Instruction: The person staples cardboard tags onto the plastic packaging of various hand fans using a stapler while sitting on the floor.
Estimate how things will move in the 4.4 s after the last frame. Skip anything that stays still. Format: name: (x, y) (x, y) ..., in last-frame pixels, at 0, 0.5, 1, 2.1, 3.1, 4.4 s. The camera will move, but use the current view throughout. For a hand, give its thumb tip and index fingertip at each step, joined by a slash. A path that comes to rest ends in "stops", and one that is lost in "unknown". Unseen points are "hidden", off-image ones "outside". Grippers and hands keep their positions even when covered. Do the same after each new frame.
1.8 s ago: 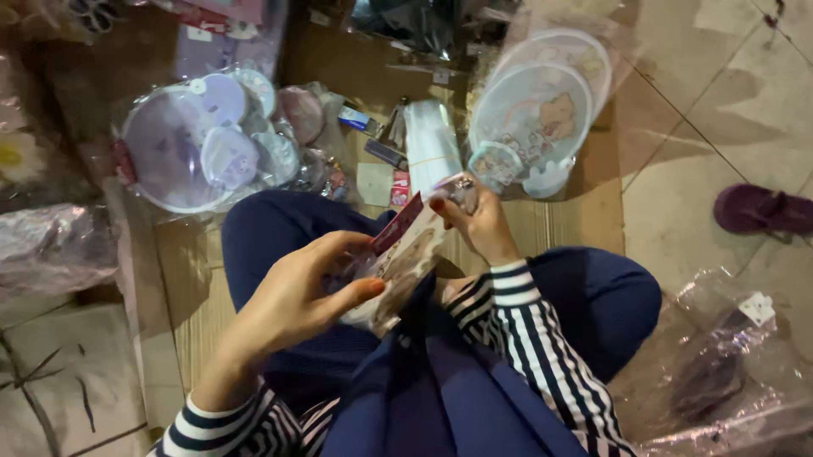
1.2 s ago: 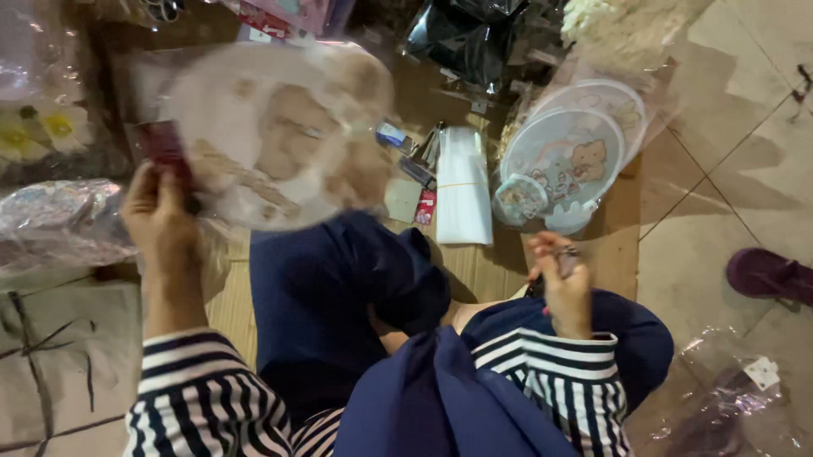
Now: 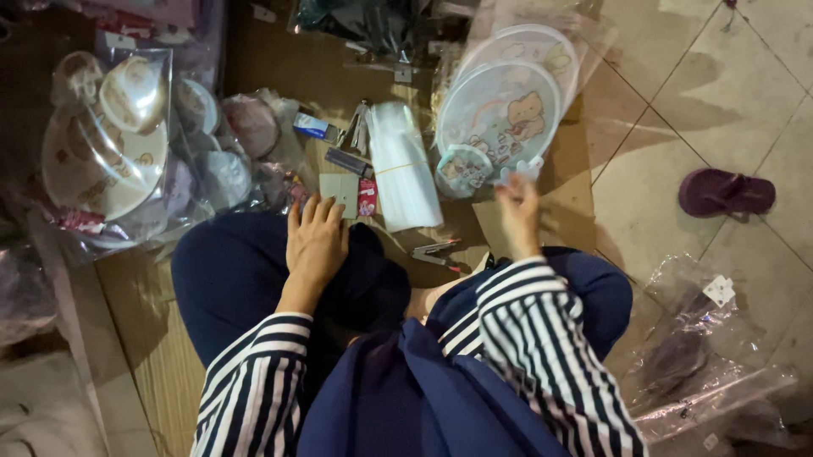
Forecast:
bagged blue fan with bear print: (497, 124) (506, 125) (395, 267) (366, 323) (367, 357) (389, 416)
left hand: (346, 224)/(342, 207) (345, 222)/(345, 209) (325, 207)/(320, 168) (290, 256)/(323, 239) (328, 287)/(347, 266) (363, 420)/(377, 410)
right hand: (495, 191)/(512, 177) (532, 170)/(548, 164) (456, 290)/(453, 266) (455, 246)/(450, 239) (417, 290)/(405, 270) (469, 397)/(463, 385)

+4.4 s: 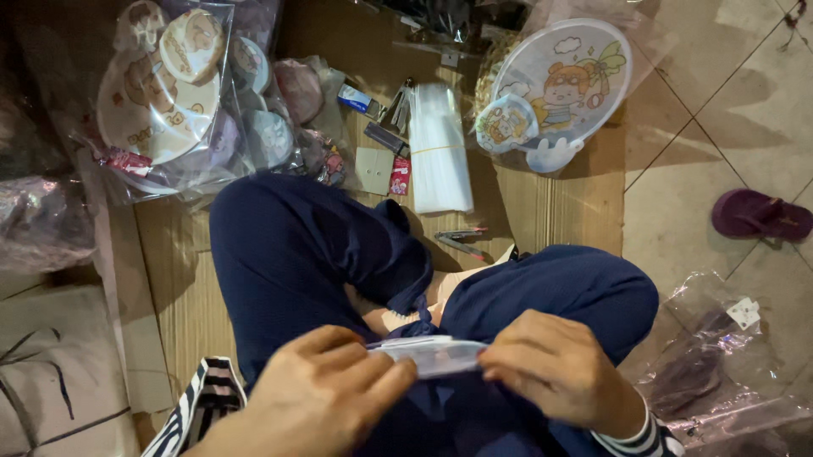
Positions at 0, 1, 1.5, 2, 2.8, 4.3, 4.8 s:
bagged blue fan with bear print: (426, 358) (406, 321) (399, 309) (405, 329) (405, 329) (403, 332) (391, 331)
red cardboard tag: (400, 176) hidden hidden (446, 177) (412, 232) (419, 298) (408, 297)
left hand: (390, 370)/(404, 363) (375, 311)/(370, 314) (384, 299)/(371, 302) (382, 294)/(377, 288) (384, 305)/(380, 302) (389, 298)/(368, 309) (372, 308)/(363, 307)
right hand: (495, 362)/(489, 351) (384, 197)/(387, 171) (395, 192)/(394, 182) (454, 195)/(449, 145) (437, 245)/(432, 232) (433, 298)/(420, 272) (423, 293)/(420, 289)

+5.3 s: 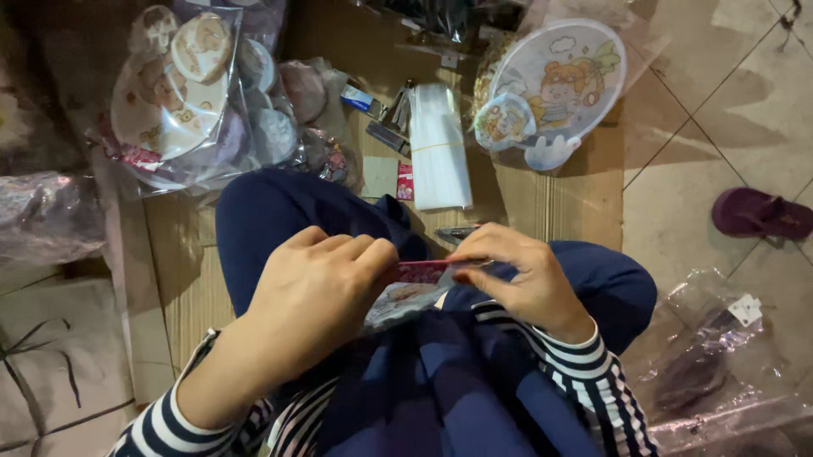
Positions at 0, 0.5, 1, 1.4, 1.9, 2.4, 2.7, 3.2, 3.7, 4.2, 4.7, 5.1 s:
bagged blue fan with bear print: (404, 300) (401, 297) (396, 301) (384, 298) (389, 271) (398, 265) (403, 261) (409, 258) (411, 256) (395, 262) (394, 269) (386, 266)
small metal and red stapler: (457, 234) (457, 234) (457, 234) (446, 235) (555, 195) (493, 198) (473, 186) (473, 178) (484, 171) (450, 194) (432, 207) (432, 207)
red cardboard tag: (419, 270) (423, 263) (420, 266) (407, 256) (410, 231) (419, 225) (422, 226) (428, 220) (430, 225) (411, 236) (395, 242) (392, 238)
left hand: (378, 272)/(376, 279) (389, 264)/(372, 267) (379, 267)/(365, 269) (376, 252)/(354, 253) (375, 234)/(361, 238) (378, 242)/(366, 250) (378, 242)/(370, 254) (384, 245)/(376, 254) (385, 242)/(374, 254) (401, 263)/(379, 250) (378, 260)/(369, 272) (396, 276)/(371, 269)
right hand: (459, 269)/(450, 258) (456, 255)/(449, 253) (474, 263)/(454, 240) (458, 234)/(457, 216) (547, 186)/(530, 185) (470, 184)/(465, 177) (451, 173)/(449, 183) (453, 156)/(441, 197) (472, 146)/(453, 186) (435, 167)/(419, 215) (412, 184)/(412, 178) (414, 186)/(420, 150)

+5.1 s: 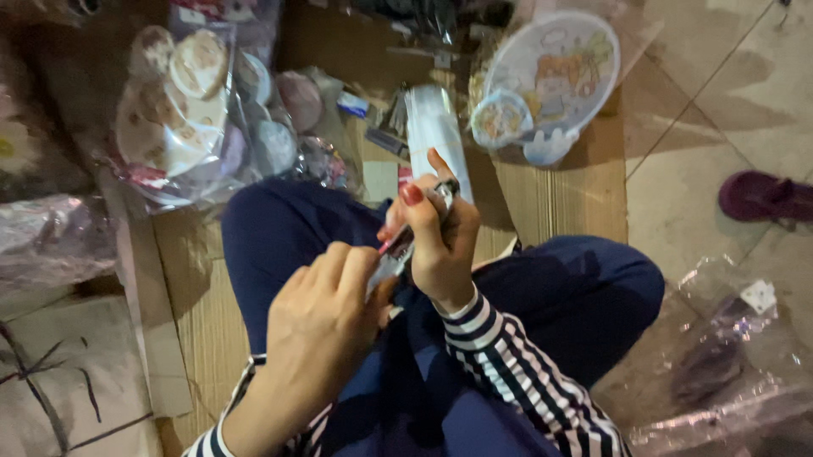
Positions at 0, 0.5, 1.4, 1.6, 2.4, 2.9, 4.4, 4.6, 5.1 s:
bagged blue fan with bear print: (387, 269) (399, 259) (391, 282) (413, 262) (162, 115) (155, 116) stops
bagged fan with girl and palm tree print: (550, 83) (550, 83) (550, 83) (550, 83) (550, 83) (550, 83) (547, 87) (560, 76) (438, 221)
small metal and red stapler: (428, 209) (417, 214) (441, 214) (470, 201) (531, 218) (463, 235) (476, 238) stops
red cardboard tag: (390, 241) (386, 245) (389, 270) (293, 232) (73, 146) (72, 131) hidden hidden hidden
left hand: (397, 279)/(373, 273) (379, 262)/(374, 275) (417, 295)/(389, 258) (409, 309)/(405, 252) (159, 185)/(138, 212) (411, 250)/(407, 216) (416, 256)/(416, 248) (416, 256)/(419, 244) (350, 178)/(351, 147)
right hand: (410, 190)/(415, 154) (411, 185)/(396, 227) (430, 189)/(422, 222) (466, 163)/(450, 207) (547, 200)/(531, 199) (469, 241)/(462, 223) (566, 136)/(582, 134) (589, 131)/(590, 137) (476, 247)/(476, 224)

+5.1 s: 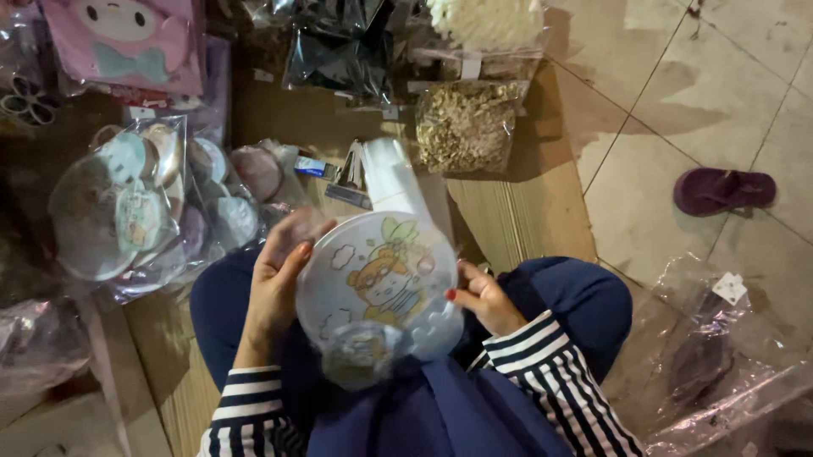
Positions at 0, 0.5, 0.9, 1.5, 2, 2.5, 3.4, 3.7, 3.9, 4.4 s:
bagged fan with girl and palm tree print: (377, 289) (371, 323) (366, 328) (361, 335) (346, 381) (339, 402) (356, 419) (363, 416) (365, 418) (346, 431)
left hand: (302, 245)/(301, 214) (330, 261)/(336, 240) (303, 273)/(330, 263) (314, 277)/(330, 260) (324, 320)/(361, 294) (368, 334)/(358, 273) (390, 322)/(389, 317) (386, 328)/(382, 326) (380, 333)/(375, 330) (377, 344)/(367, 345)
right hand: (440, 289)/(438, 265) (437, 249)/(437, 225) (441, 255)/(435, 251) (430, 258)/(425, 242) (415, 307)/(406, 288) (417, 295)/(410, 298) (424, 321)/(413, 319) (454, 322)/(442, 319) (459, 321)/(448, 317) (456, 329)/(448, 325)

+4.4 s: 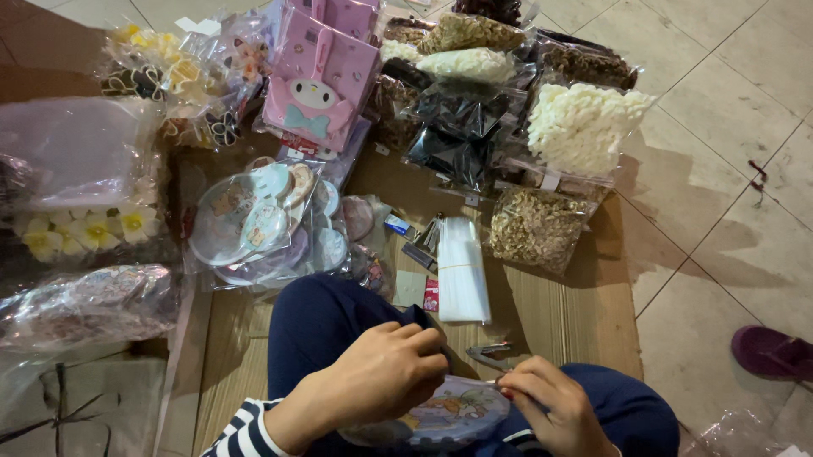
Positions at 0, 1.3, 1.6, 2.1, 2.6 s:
bagged fan with girl and palm tree print: (434, 409) (406, 427) (378, 431) outside outside
red cardboard tag: (431, 294) hidden hidden (416, 299) (408, 298)
left hand: (438, 379)/(430, 377) (362, 449)/(368, 446) (334, 449)/(334, 452) outside outside
right hand: (508, 390)/(502, 384) (429, 309)/(418, 296) (413, 314)/(415, 286) (424, 297)/(423, 289) (421, 287)/(422, 275)

